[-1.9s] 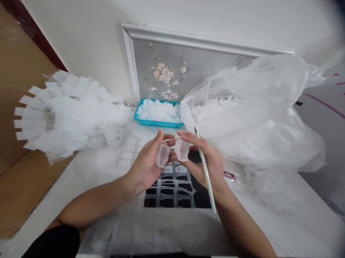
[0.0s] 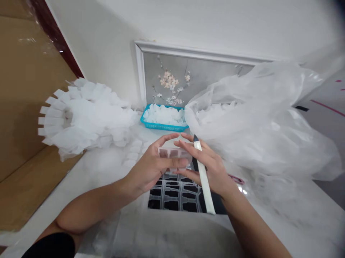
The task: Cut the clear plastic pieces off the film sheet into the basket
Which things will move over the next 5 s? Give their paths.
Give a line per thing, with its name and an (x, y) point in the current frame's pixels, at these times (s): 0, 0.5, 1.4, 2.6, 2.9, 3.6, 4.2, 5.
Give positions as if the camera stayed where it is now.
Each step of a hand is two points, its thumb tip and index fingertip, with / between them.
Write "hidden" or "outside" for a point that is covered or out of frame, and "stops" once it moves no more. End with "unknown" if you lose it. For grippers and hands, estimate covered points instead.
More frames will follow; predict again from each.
white craft knife: (204, 176) (209, 176) (230, 187) (213, 181) (212, 181) (218, 177) (213, 175) (212, 165)
bunch of clear plastic pieces: (174, 157) (178, 157) (162, 116) hidden hidden hidden hidden hidden
bunch of clear plastic pieces: hidden hidden (187, 162) (187, 162) (187, 162) (179, 148) (191, 162) (190, 158)
left hand: (189, 158)/(182, 135) (191, 167)/(181, 130) (171, 113)/(169, 107) (190, 174)/(193, 171) (187, 174)/(192, 172) (179, 144)/(183, 144) (191, 165)/(193, 165) (189, 158)/(192, 154)
right hand: (177, 169)/(180, 139) (178, 185)/(190, 139) (201, 168)/(197, 158) (196, 177)/(201, 179) (195, 177)/(201, 179) (197, 171)/(203, 174) (196, 171)/(202, 174) (195, 162)/(199, 163)

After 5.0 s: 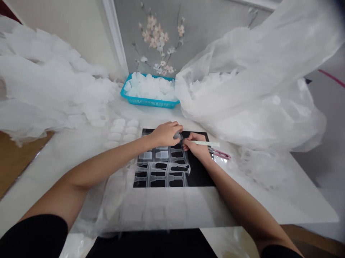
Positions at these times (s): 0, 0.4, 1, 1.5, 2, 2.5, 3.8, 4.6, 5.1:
white craft knife: (202, 143) (199, 142) (208, 142) (195, 125) (184, 142) (171, 146) (160, 144) (167, 135) (183, 132)
bunch of clear plastic pieces: (178, 136) (179, 136) (163, 96) (136, 83) (127, 90) (131, 99) (114, 92) (114, 101) (139, 100)
left hand: (177, 136)/(181, 132) (179, 138)/(179, 134) (161, 86)/(169, 93) (125, 77)/(146, 53) (128, 84)/(101, 11) (139, 99)/(99, 6) (153, 104)/(126, 50) (152, 114)/(90, 21) (152, 103)/(143, 71)
right hand: (183, 140)/(188, 142) (183, 141)/(188, 142) (179, 112)/(178, 80) (143, 128)/(149, 67) (136, 127)/(154, 82) (126, 148)/(138, 83) (128, 141)/(125, 55) (138, 128)/(189, 18) (151, 128)/(171, 33)

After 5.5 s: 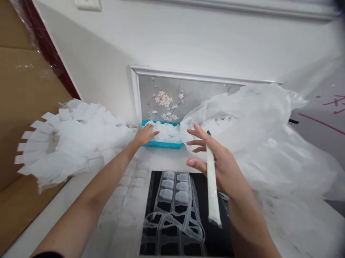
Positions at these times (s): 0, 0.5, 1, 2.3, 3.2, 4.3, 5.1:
white craft knife: (212, 181) (213, 203) (211, 203) (203, 202) (205, 199) (199, 190) (199, 180)
clear die-cut film sheet: (158, 229) (158, 242) stops
bunch of clear plastic pieces: (182, 187) (182, 187) (182, 187) (182, 187) (159, 163) (163, 139) (179, 166)
left hand: (157, 126)/(155, 123) (176, 183)/(180, 170) (167, 176)/(172, 168) (172, 193)/(178, 193) (155, 159)/(155, 159) (155, 146)/(156, 146) (178, 175)/(178, 172)
right hand: (186, 159)/(194, 122) (199, 188)/(197, 195) (190, 187)/(192, 192) (180, 193)/(189, 201) (182, 188)/(189, 195) (180, 182)/(187, 189) (183, 173)/(188, 179)

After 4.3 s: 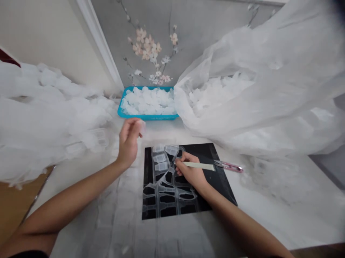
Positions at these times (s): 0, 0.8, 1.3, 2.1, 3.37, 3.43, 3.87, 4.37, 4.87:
white craft knife: (196, 165) (196, 154) (201, 154) (186, 180) (207, 174) (200, 176) (198, 181) (239, 194) (209, 175)
bunch of clear plastic pieces: (140, 128) (173, 147) (142, 116) (147, 145) (160, 151) (157, 153) (153, 161) (142, 81) hidden
left hand: (140, 126)/(143, 124) (173, 151)/(174, 147) (139, 106)/(146, 111) (116, 133)/(102, 86) (131, 130)/(149, 126) (128, 128)/(152, 129) (125, 132)/(165, 137) (150, 81)/(148, 74) (166, 126)/(169, 119)
right hand: (176, 159)/(184, 164) (179, 149)/(185, 154) (181, 143)/(181, 147) (143, 177)/(145, 128) (160, 176)/(162, 135) (157, 180)/(158, 140) (153, 179)/(142, 145) (204, 194)/(192, 158) (188, 163)/(190, 167)

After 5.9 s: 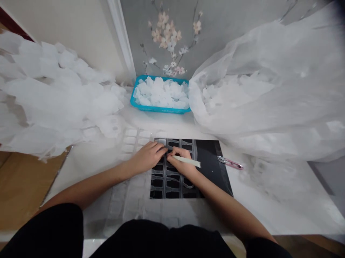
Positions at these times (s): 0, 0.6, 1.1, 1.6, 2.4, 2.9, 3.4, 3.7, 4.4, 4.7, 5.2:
white craft knife: (185, 160) (188, 156) (184, 153) (180, 152) (183, 143) (181, 141) (178, 141) (185, 138) (179, 141) (176, 140) (210, 151)
bunch of clear plastic pieces: (163, 147) (155, 143) (161, 144) (160, 144) (164, 137) (166, 134) (153, 125) (161, 139) (161, 133) (159, 133) hidden
left hand: (162, 154)/(168, 150) (153, 137)/(156, 139) (161, 148)/(165, 142) (159, 140)/(163, 138) (161, 138)/(163, 134) (161, 139)/(164, 136) (153, 121)/(153, 119) (160, 135)/(161, 132) (158, 137)/(161, 134) (160, 133)/(161, 134) (146, 111)/(151, 110)
right hand: (169, 156)/(174, 160) (169, 153)/(174, 155) (168, 149)/(173, 152) (167, 149)/(172, 152) (168, 140)/(171, 143) (167, 140)/(171, 142) (168, 141)/(172, 143) (170, 138)/(174, 139) (165, 139)/(169, 141) (164, 139)/(169, 141) (194, 118)/(176, 113)

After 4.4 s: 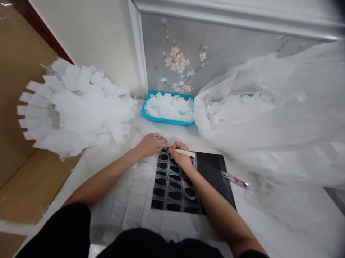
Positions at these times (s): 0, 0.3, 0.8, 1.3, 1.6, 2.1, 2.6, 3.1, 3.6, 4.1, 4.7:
white craft knife: (183, 152) (180, 151) (212, 163) (232, 201) (216, 200) (237, 205) (234, 203) (216, 198) (264, 202) outside (189, 157)
bunch of clear plastic pieces: (167, 143) (166, 143) (158, 133) (189, 166) (182, 168) (192, 164) (190, 168) (178, 167) (189, 183) (177, 107) hidden
left hand: (163, 147)/(166, 144) (166, 143)/(166, 144) (158, 124)/(161, 123) (193, 162)/(192, 133) (191, 160)/(188, 131) (179, 142)/(188, 138) (185, 160)/(187, 137) (194, 178)/(183, 132) (195, 188)/(195, 148) (190, 108)/(188, 98) (150, 155)/(152, 147)
right hand: (170, 149)/(173, 151) (169, 149)/(173, 152) (197, 132)/(182, 126) (181, 183)/(194, 148) (172, 184)/(184, 151) (186, 183)/(207, 145) (190, 179)/(201, 144) (184, 175)/(190, 161) (219, 178)/(234, 150) (337, 176)/(327, 162) (169, 145)/(170, 151)

